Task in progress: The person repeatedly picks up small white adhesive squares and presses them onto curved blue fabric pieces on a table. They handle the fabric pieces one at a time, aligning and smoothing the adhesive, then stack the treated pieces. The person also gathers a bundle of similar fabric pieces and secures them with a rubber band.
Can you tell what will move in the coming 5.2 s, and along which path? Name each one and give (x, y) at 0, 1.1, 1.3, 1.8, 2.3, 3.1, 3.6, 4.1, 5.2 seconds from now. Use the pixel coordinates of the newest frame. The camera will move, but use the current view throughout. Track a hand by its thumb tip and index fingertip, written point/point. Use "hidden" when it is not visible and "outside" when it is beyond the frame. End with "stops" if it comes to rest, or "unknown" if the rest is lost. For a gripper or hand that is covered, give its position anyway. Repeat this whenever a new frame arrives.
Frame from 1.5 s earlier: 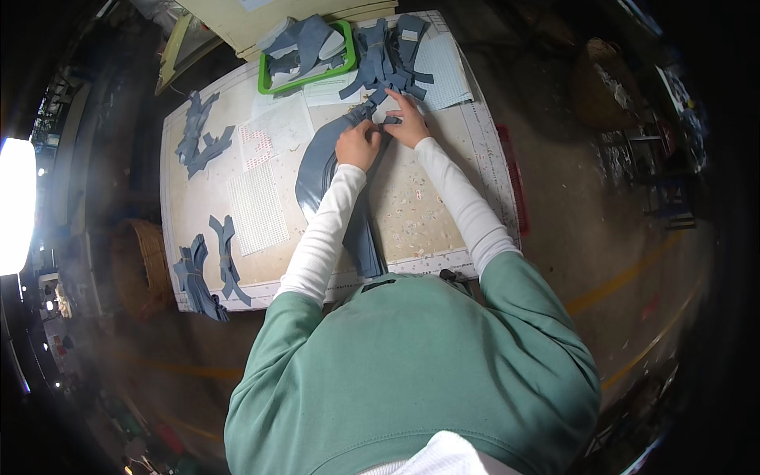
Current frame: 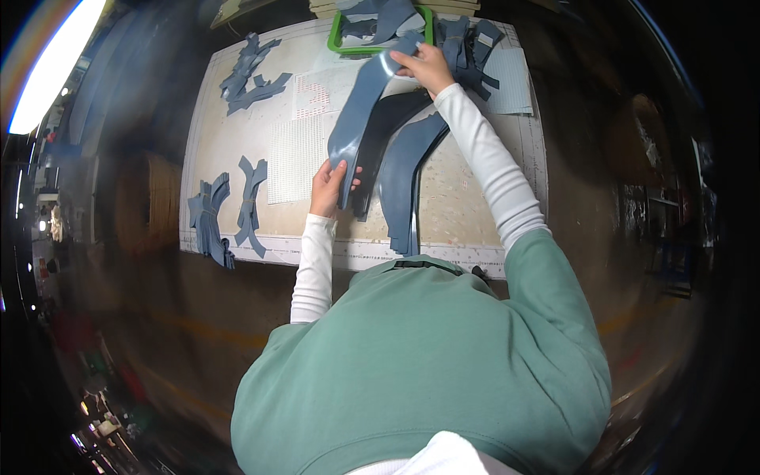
white sheet of small stickers: (296, 160) (372, 176) (397, 211) (402, 225) (394, 222) (395, 228) (397, 230) (386, 201) (375, 212)
bunch of curved blue fabric pieces: (361, 101) (372, 124) stops
left hand: (343, 162)/(348, 161) (333, 153)/(332, 145) (359, 170)/(359, 161) (369, 179)/(365, 179) (366, 182)/(360, 183) (367, 182)/(367, 182) (376, 181)/(376, 179) (380, 184)/(380, 182) (368, 183)/(366, 179)
right hand: (392, 54)/(396, 51) (401, 151)/(389, 131) (404, 165)/(396, 146) (407, 170)/(406, 161) (402, 178)/(401, 163) (405, 172)/(406, 160) (407, 173)/(412, 138) (407, 178)/(409, 133) (396, 170)/(403, 104)

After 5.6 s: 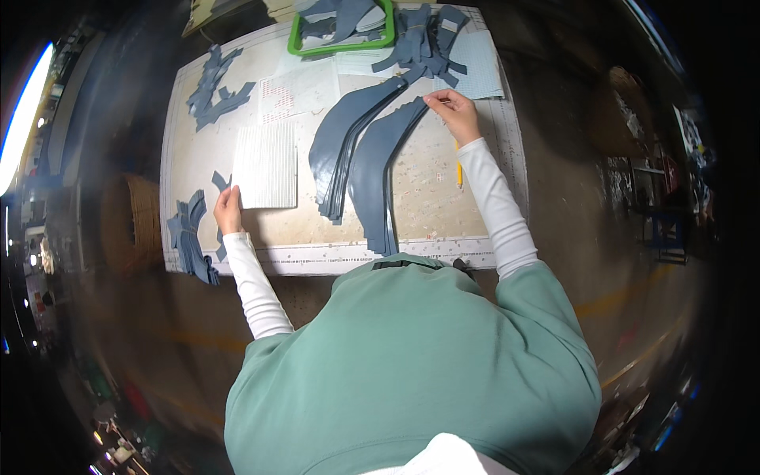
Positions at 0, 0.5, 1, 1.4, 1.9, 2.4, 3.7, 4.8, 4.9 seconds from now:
bunch of curved blue fabric pieces: (372, 164) (376, 162) (377, 192) stops
left hand: (236, 185)/(234, 186) (378, 119)/(380, 110) (411, 120)/(404, 109) (411, 116)/(405, 105) (413, 121)/(407, 111) (410, 116)/(406, 107) (406, 112)/(403, 97) (404, 114)/(399, 102) (406, 117)/(401, 104)

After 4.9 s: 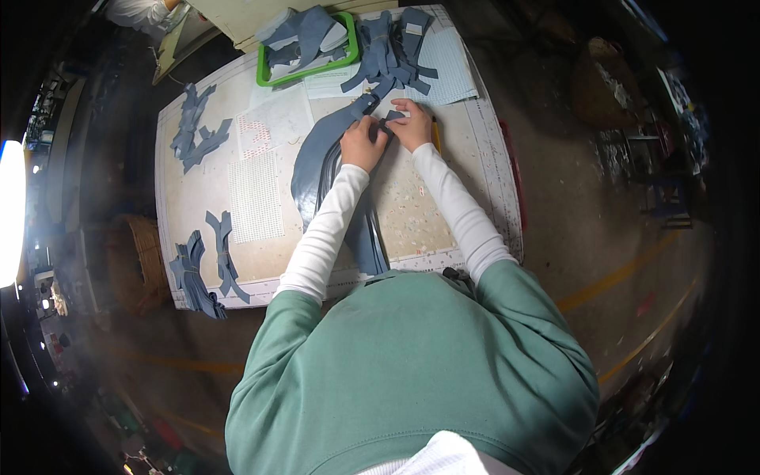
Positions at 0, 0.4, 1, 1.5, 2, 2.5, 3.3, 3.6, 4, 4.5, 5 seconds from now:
bunch of curved blue fabric pieces: (362, 214) (363, 214) (363, 217) (363, 215) (359, 213) (362, 214) (360, 210) (361, 210) (361, 205) (365, 216) (358, 199)
left hand: (382, 133)/(374, 121) (383, 135)/(375, 123) (391, 140)/(388, 125) (392, 137)/(385, 126) (383, 130)/(378, 123) (392, 139)/(386, 126) (382, 129)/(375, 120) (372, 129)/(370, 118) (360, 128)/(362, 125) (381, 138)/(368, 126) (364, 133)/(334, 111)
right hand: (389, 124)/(393, 102) (394, 118)/(392, 100) (401, 118)/(409, 103) (400, 120)/(408, 106) (407, 118)/(414, 91) (402, 122)/(410, 90) (405, 120)/(415, 87) (395, 122)/(403, 86) (381, 128)/(374, 89) (388, 118)/(382, 94) (382, 106)/(373, 121)

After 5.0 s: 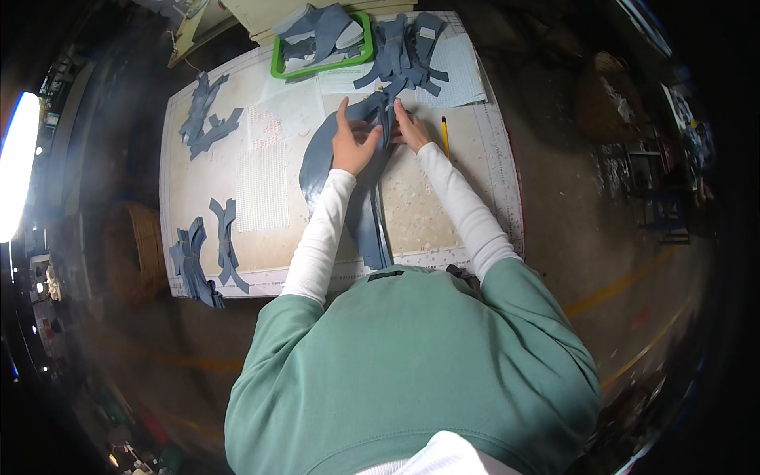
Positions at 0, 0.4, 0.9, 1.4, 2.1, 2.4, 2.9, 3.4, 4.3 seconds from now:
white sheet of small stickers: (262, 188) (262, 188) (262, 188) (262, 188) (333, 191) (359, 219) (347, 220) (343, 218) (352, 213)
bunch of curved blue fabric pieces: (365, 194) (344, 165) (314, 128) (324, 148) (320, 144) stops
left hand: (375, 129)/(347, 106) (298, 156)/(338, 147) (306, 184)/(311, 181) (248, 208)/(237, 208) (316, 189)/(316, 179) (320, 190)/(326, 188) (323, 187)/(331, 188) (327, 184)/(337, 187) (326, 179)/(341, 185)
right hand: (394, 104)/(383, 119) (347, 143)/(346, 128) (348, 77)/(348, 68) (386, 97)/(393, 76) (340, 179)/(332, 162) (356, 181)/(354, 172) (357, 183)/(353, 176) (355, 185)/(338, 169) (344, 188)/(324, 153)

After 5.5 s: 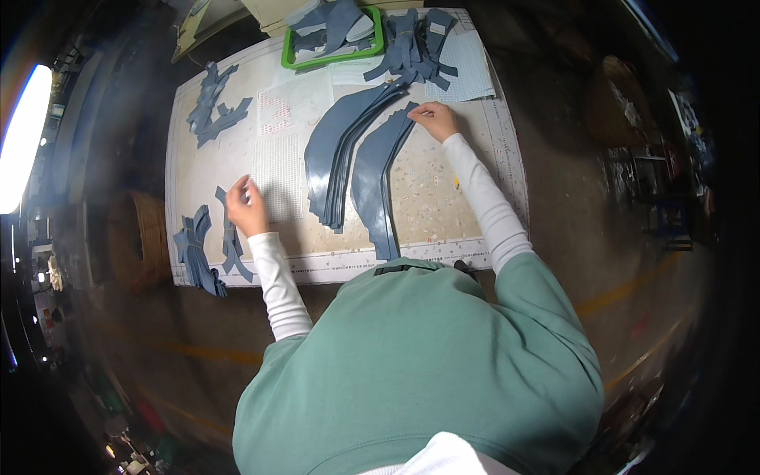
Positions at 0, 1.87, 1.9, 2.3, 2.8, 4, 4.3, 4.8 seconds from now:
bunch of curved blue fabric pieces: (372, 171) (376, 205) (376, 205) (376, 205) (376, 205) (376, 209) stops
left hand: (252, 183)/(251, 179) (406, 131)/(402, 116) (406, 131)/(403, 116) (408, 131)/(402, 117) (403, 127)/(398, 117) (392, 121)/(388, 117) (388, 122)/(386, 120) (396, 125)/(388, 121)
right hand: (409, 115)/(414, 115) (419, 109)/(423, 108) (418, 109)/(423, 109) (418, 111)/(420, 110) (414, 111)/(423, 96) (403, 113)/(410, 94) (397, 117)/(402, 97) (409, 111)/(411, 91)

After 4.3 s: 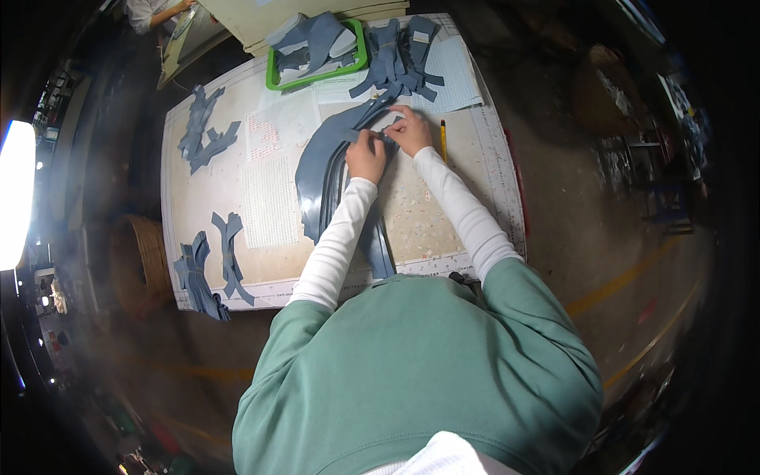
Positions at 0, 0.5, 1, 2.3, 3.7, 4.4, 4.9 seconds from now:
left hand: (376, 139)/(375, 137) (385, 140)/(377, 137) (390, 149)/(380, 139) (394, 149)/(382, 140) (393, 146)/(383, 137) stops
right hand: (386, 132)/(389, 111) (397, 125)/(398, 104) (393, 132)/(398, 103) (402, 122)/(407, 101) (406, 122)/(410, 88) (393, 130)/(386, 94) (401, 119)/(397, 104)

